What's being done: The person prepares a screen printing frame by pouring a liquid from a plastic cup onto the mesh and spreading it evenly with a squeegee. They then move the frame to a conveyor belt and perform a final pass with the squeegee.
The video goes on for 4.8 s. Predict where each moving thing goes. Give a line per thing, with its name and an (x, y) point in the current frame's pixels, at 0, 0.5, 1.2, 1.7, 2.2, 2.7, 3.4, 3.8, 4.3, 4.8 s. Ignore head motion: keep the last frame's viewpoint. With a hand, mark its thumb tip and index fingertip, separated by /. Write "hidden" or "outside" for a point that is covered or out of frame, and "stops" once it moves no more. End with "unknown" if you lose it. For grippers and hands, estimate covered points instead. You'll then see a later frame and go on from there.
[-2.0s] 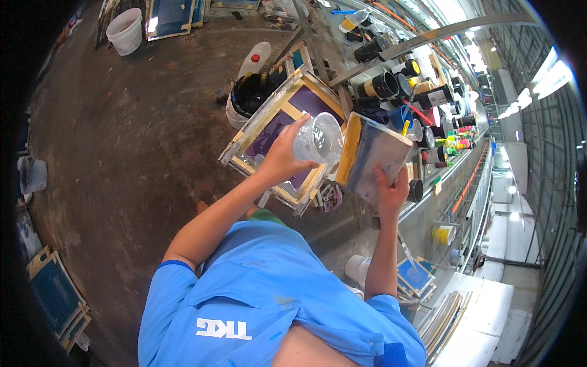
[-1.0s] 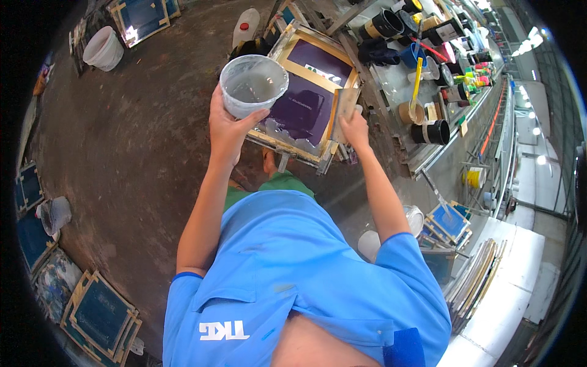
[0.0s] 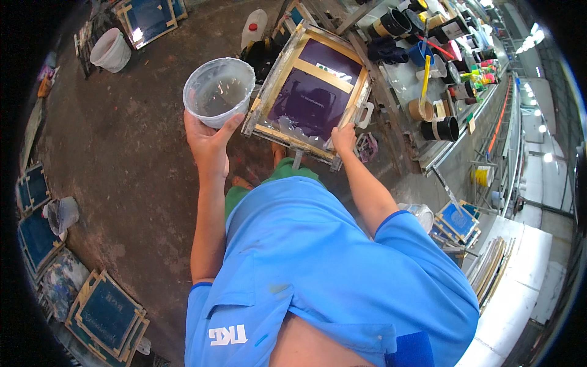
clear plastic cup: (219, 92) (211, 102) (216, 104) (222, 106) (218, 105) (213, 112) (220, 109) (237, 115) (246, 142) (256, 140)
wooden squeegee with yellow blade: (343, 127) (296, 123) (301, 126) (293, 133) (300, 138) (311, 73) (285, 110) (307, 123) (295, 117) (304, 121)
left hand: (242, 116)/(204, 91) (234, 125)/(196, 100) (237, 130)/(201, 102) (243, 130)/(206, 103) (240, 129)/(203, 104) (237, 132)/(197, 112) (242, 132)/(199, 108) (250, 140)/(220, 110) (254, 158)/(236, 138) (260, 158)/(241, 130)
right hand: (336, 126)/(346, 126) (308, 133)/(305, 121) (315, 138)/(310, 123) (307, 146)/(300, 132) (317, 151)/(313, 135) (318, 80)/(313, 70) (296, 112)/(283, 111) (321, 122)/(317, 111) (299, 115)/(296, 105) (311, 114)/(304, 109)

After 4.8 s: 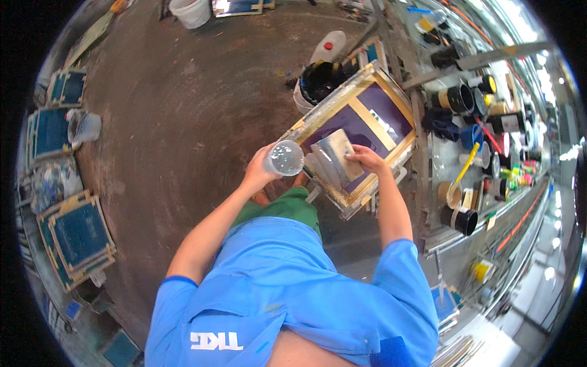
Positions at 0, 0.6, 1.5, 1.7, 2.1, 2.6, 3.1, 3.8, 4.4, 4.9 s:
clear plastic cup: (284, 159) (365, 148) (374, 108) (372, 100) (339, 109) (346, 112) (350, 102) (352, 70) (375, 99) (365, 101)
wooden squeegee with yellow blade: (337, 159) (423, 162) (445, 154) (444, 151) (442, 148) (439, 148) (422, 143) (432, 141) (415, 159) (434, 155)
left hand: (280, 177)/(275, 144) (359, 172)/(359, 133) (380, 148)/(369, 77) (377, 145)/(358, 69) (342, 141)/(328, 90) (351, 145)/(334, 90) (354, 137)/(336, 76) (360, 111)/(333, 54) (378, 136)/(364, 70) (363, 146)/(342, 69)
right hand: (346, 155)/(342, 148) (416, 190)/(445, 186) (435, 177)/(452, 172) (433, 178)/(449, 173) (439, 175)/(462, 164) (435, 177)/(463, 162) (419, 172)/(439, 157) (425, 168)/(452, 156) (413, 177)/(427, 166) (436, 174)/(439, 156)

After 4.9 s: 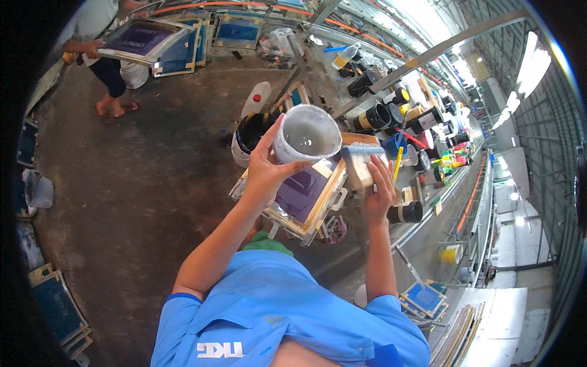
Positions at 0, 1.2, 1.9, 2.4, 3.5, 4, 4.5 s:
clear plastic cup: (307, 135) (231, 151) (227, 169) (219, 193) (237, 206) (281, 195) (329, 168)
wooden squeegee with yellow blade: (364, 162) (274, 201) (278, 202) (266, 191) (282, 203) (309, 183) (365, 180)
left hand: (312, 166)/(287, 115) (239, 183)/(214, 142) (232, 205)/(211, 156) (222, 219)/(205, 183) (238, 223)/(229, 199) (279, 213)/(274, 182) (333, 184)/(322, 151)
right hand: (371, 176)/(368, 162) (285, 210)/(277, 198) (284, 211)/(278, 201) (272, 195)/(264, 190) (283, 200)/(281, 197) (322, 188)/(324, 175) (361, 200)/(374, 192)

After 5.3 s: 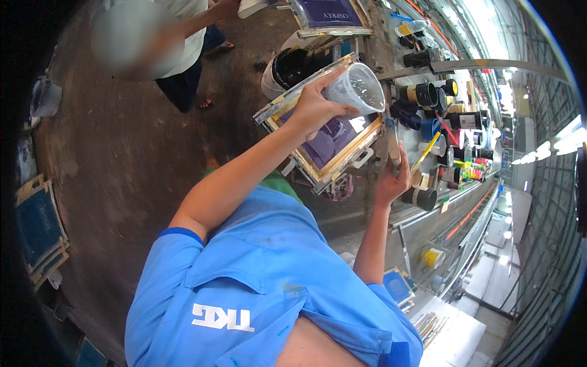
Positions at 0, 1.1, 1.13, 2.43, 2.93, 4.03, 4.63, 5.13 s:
clear plastic cup: (355, 90) (388, 66) (390, 67) (388, 87) (360, 84) (390, 95) (391, 71) (402, 36)
wooden squeegee with yellow blade: (392, 142) (334, 140) (330, 140) (301, 152) (299, 147) (416, 134) (410, 124) (397, 133)
left hand: (359, 115)/(347, 69) (324, 101)/(318, 59) (321, 101)/(315, 60) (310, 117)/(304, 79) (296, 120)/(290, 87) (388, 116)/(385, 79) (377, 98)/(372, 59) (343, 73)/(345, 46)
right hand: (390, 158)/(401, 148) (337, 150)/(344, 141) (333, 151)/(340, 141) (309, 165)/(308, 152) (305, 159)/(306, 150) (405, 145)/(418, 137) (411, 139)/(418, 128) (396, 150)/(406, 135)

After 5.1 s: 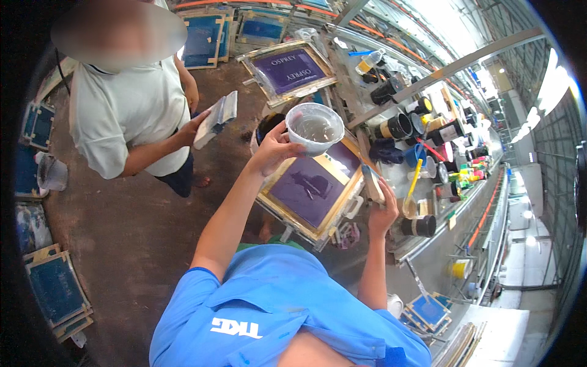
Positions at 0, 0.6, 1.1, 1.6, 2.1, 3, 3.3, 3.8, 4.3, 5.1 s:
clear plastic cup: (314, 128) (269, 107) (269, 104) (300, 21) stops
wooden squeegee with yellow blade: (371, 182) (363, 201) (364, 200) (374, 204) (331, 204) (300, 208) (275, 161) (275, 160) (280, 158) (280, 158)
left hand: (303, 148)/(301, 117) (254, 119)/(261, 103) (250, 114)/(258, 102) (255, 99)/(262, 98) (221, 204)/(221, 202) (278, 208)/(288, 194) (265, 165)/(266, 163) (256, 154)/(258, 157) (294, 183)/(299, 182) (366, 216)/(364, 205)
right hand: (375, 197)/(380, 182) (366, 217)/(374, 203) (368, 215)/(376, 202) (371, 213)/(379, 209) (334, 217)/(339, 209) (310, 231)/(313, 216) (304, 302)/(312, 294) (304, 321)/(309, 317) (323, 296)/(327, 290) (402, 266)/(399, 256)

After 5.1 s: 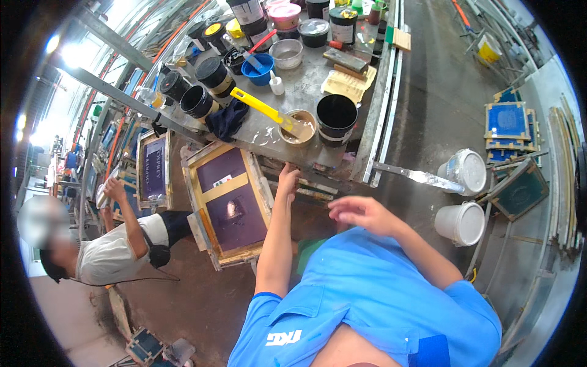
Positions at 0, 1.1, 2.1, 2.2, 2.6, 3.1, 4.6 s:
tub of beige ink: (297, 128) (280, 156) (263, 191) (266, 192) (268, 198) (264, 188) (281, 194)
yellow-handled spatula: (263, 109) (271, 117) (263, 166) (256, 145) (244, 161) (259, 159) (281, 133)
left hand: (299, 171)/(293, 160) (295, 166)/(276, 156) (284, 211)/(251, 177) (286, 213)/(251, 178) (284, 220)/(254, 183) (283, 204)/(247, 177) (296, 215)/(267, 178)
right hand: (339, 217)/(328, 206) (260, 105)/(256, 111) (262, 147)/(261, 192) (255, 121)/(251, 173) (225, 135)/(244, 195) (258, 130)/(243, 151) (307, 87)/(297, 88)

